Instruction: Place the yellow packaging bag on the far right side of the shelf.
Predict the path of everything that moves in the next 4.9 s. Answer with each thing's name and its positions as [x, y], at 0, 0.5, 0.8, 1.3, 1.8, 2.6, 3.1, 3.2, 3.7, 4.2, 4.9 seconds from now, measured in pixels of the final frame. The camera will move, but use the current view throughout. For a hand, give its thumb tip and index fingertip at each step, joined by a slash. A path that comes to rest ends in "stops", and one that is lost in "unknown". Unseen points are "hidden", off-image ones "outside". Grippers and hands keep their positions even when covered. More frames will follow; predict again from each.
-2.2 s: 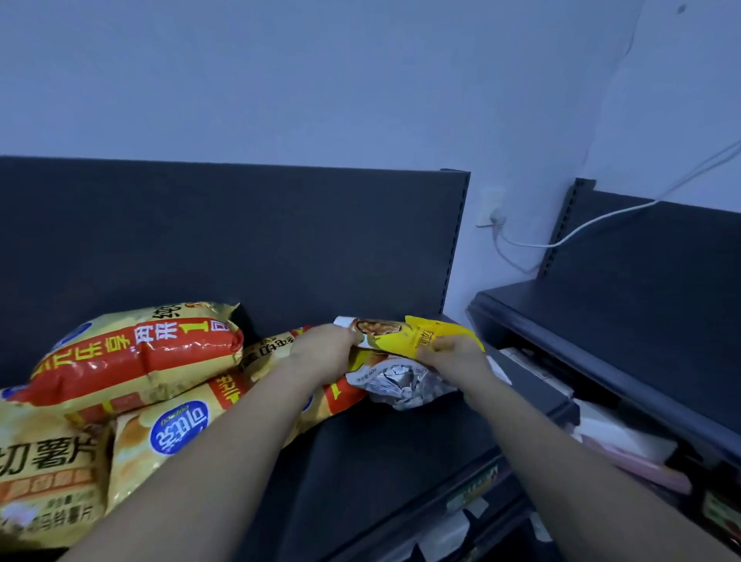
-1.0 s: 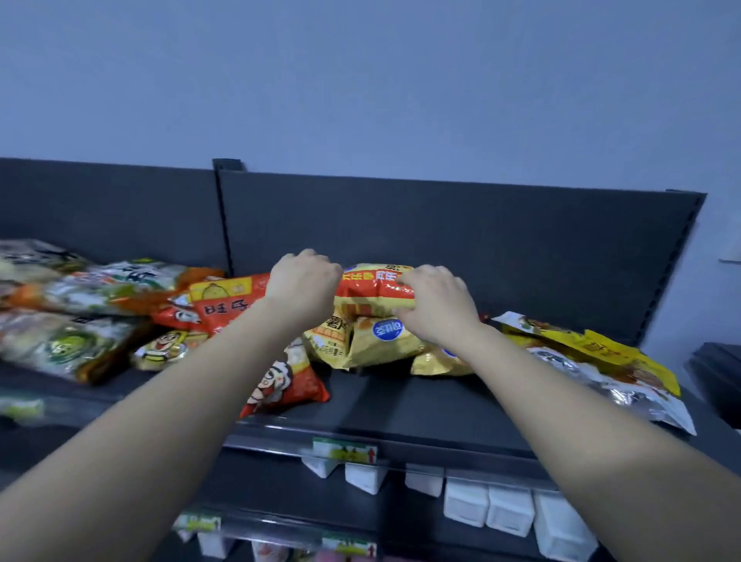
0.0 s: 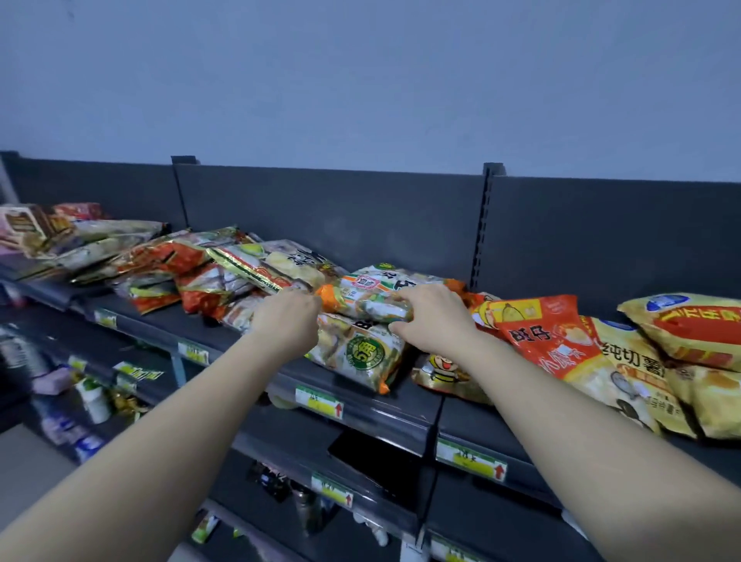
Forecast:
transparent rice cracker bag: [278, 265] [278, 265] [271, 262] [240, 230] [204, 231] [193, 217] [174, 215] [173, 217] [173, 219] [154, 214] [138, 225]
red rice cracker bag: [245, 311] [245, 311] [245, 311] [245, 311] [240, 310] [242, 299] [208, 256] [210, 230] [218, 249] [180, 246] [180, 246]
red rice cracker bag: [212, 287] [212, 287] [212, 287] [212, 287] [212, 287] [212, 287] [212, 287] [212, 287] [212, 287] [220, 266] [215, 233]
left hand: [304, 314]/[310, 308] [249, 293]/[255, 276] [235, 277]/[225, 258] [186, 211]/[233, 234] [190, 236]/[197, 233] [172, 220]/[181, 215] [160, 219]/[169, 216] [161, 222]/[170, 218] [162, 222]/[174, 218] [146, 221]/[154, 221] [136, 232]/[142, 228]
right hand: [388, 322]/[390, 294] [287, 301]/[301, 281] [278, 296]/[289, 276] [284, 246]/[270, 234] [248, 303]/[291, 288] [271, 283]/[296, 284] [281, 243]/[274, 249] [277, 226]/[276, 234] [258, 257]/[260, 291] [255, 232]/[249, 244] [243, 210]/[234, 222]

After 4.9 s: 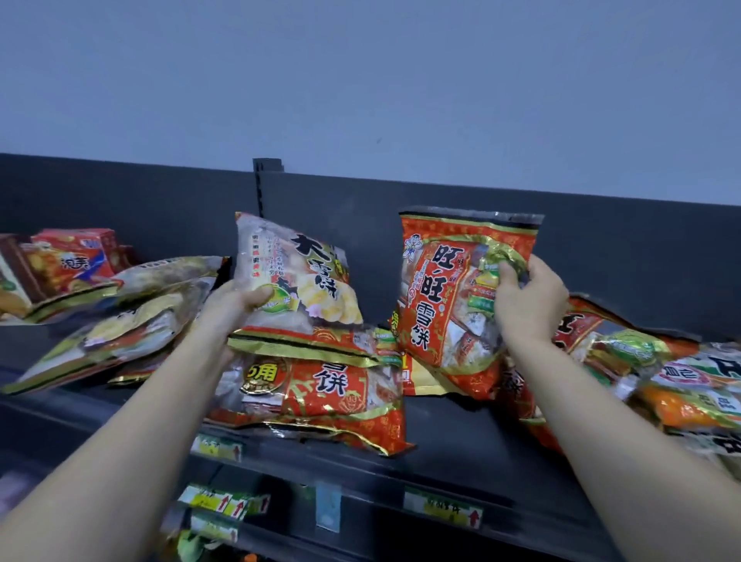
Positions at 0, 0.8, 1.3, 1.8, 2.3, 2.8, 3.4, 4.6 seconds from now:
transparent rice cracker bag: [299, 286] [293, 310] stops
red rice cracker bag: [461, 301] [495, 293] [507, 303] [495, 310] [466, 358] [496, 362] stops
yellow potato chip bag: [423, 377] [436, 361] [435, 370] [431, 213] [433, 225] [582, 269] outside outside
left hand: [273, 294]/[271, 285] [394, 317]/[393, 308] [426, 330]/[409, 336] [398, 225]/[392, 232] [399, 211]/[390, 226] [531, 223]/[521, 238] outside outside
right hand: [509, 263]/[510, 285] [567, 246]/[556, 258] [591, 259]/[576, 267] [584, 261]/[569, 272] [512, 326]/[562, 301] [616, 288]/[653, 264] outside outside

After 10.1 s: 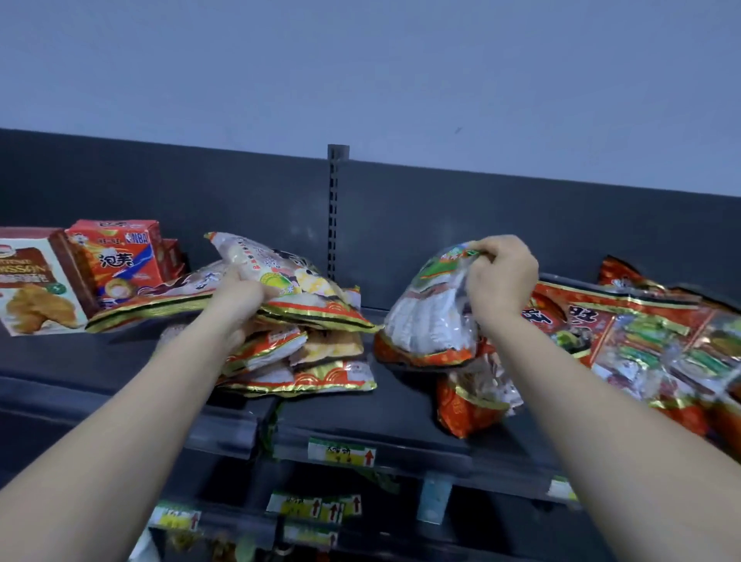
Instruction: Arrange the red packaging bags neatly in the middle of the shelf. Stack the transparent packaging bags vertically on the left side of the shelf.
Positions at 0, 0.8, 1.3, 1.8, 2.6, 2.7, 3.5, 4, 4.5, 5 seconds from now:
transparent rice cracker bag: [292, 284] [309, 300] [309, 300] [309, 300] [309, 300] [309, 300] [309, 300] [309, 300] [300, 301] [315, 282]
red rice cracker bag: [509, 365] [509, 365] [595, 267] [624, 303] [630, 306] [628, 307] [623, 299] stops
red cracker bag with green and blue picture: [434, 307] [488, 332] [535, 267] [551, 307] [551, 314] [547, 316] [538, 331] [541, 317] stops
left hand: [278, 293]/[266, 278] [490, 354]/[457, 307] [482, 289]/[509, 257] [511, 343]/[524, 289] [533, 363]/[532, 304] [530, 368]/[530, 310] [498, 356]/[486, 309] [326, 298]/[319, 277] [270, 267]/[245, 314] [289, 250]/[280, 232]
right hand: [490, 261]/[470, 243] [533, 289]/[561, 300] [627, 251]/[608, 231] [625, 294]/[638, 297] [649, 303]/[647, 312] [648, 299]/[645, 309] [555, 302]/[561, 300] [403, 322]/[409, 310] [319, 302]/[362, 302] [347, 259]/[371, 269]

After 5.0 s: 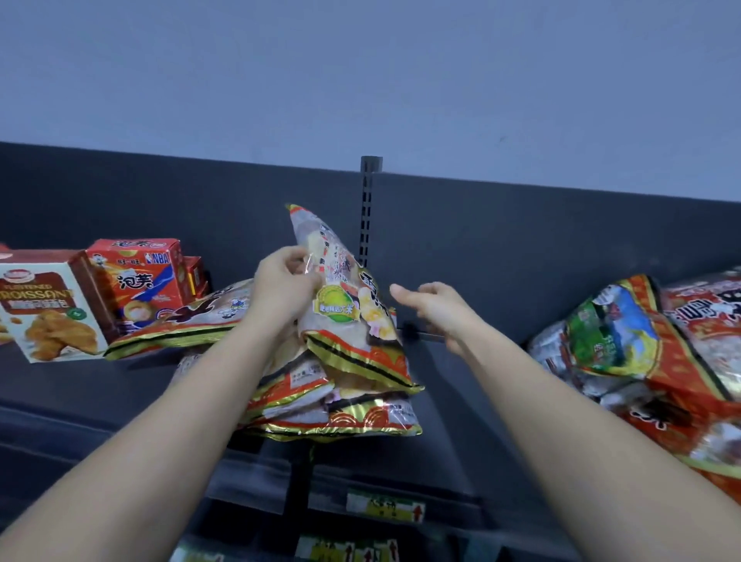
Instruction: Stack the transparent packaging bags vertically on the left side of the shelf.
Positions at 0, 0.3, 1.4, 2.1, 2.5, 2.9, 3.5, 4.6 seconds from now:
transparent rice cracker bag: [347, 304] [348, 277] [408, 286] [416, 285] [412, 286] [416, 281] [449, 263] [501, 275]
transparent rice cracker bag: [185, 321] [185, 321] [241, 305] [264, 314] [284, 311] [323, 314] [355, 342] [451, 299]
left hand: [326, 274]/[315, 253] [314, 261]/[305, 231] [256, 318]/[242, 319] [294, 305]/[309, 294] [295, 299]/[234, 301] [309, 306]/[295, 280] [372, 326]/[358, 261] [378, 266]/[376, 280]
right hand: [388, 283]/[411, 291] [403, 305]/[409, 325] [441, 290]/[458, 283] [443, 290]/[463, 286] [438, 292]/[456, 288] [439, 290]/[458, 285] [468, 282]/[491, 274] [505, 294]/[493, 301]

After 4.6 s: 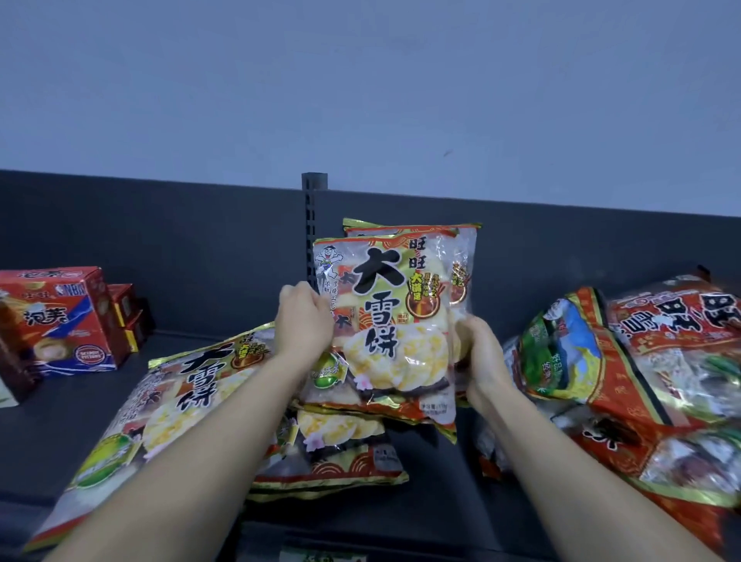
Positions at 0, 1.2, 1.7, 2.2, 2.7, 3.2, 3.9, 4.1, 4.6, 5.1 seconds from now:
transparent rice cracker bag: [446, 295] [427, 293] [389, 317] [416, 317] [385, 250] [385, 250] [376, 250] [371, 245] [369, 247] [366, 256]
transparent rice cracker bag: [384, 327] [414, 303] [382, 343] [400, 343] [379, 265] [379, 265] [366, 259] [359, 254] [362, 257] [364, 267]
transparent rice cracker bag: [333, 446] [313, 415] [244, 245] [304, 267] [373, 414] [373, 345] [365, 349] [361, 345] [362, 344] [354, 364]
left hand: [318, 290]/[317, 305] [300, 359]/[277, 348] [247, 196]/[209, 169] [258, 217]/[234, 173] [349, 367]/[325, 329] [345, 313]/[323, 290] [335, 381]/[319, 311] [330, 393]/[314, 320] [327, 385]/[309, 329] [199, 384]/[187, 358]
right hand: [450, 316]/[440, 322] [434, 327]/[477, 293] [403, 364]/[443, 320] [399, 357]/[425, 332] [420, 333]/[414, 330] [403, 308]/[430, 292] [386, 366]/[416, 324] [372, 400]/[413, 321] [367, 399]/[418, 334] [330, 395]/[346, 345]

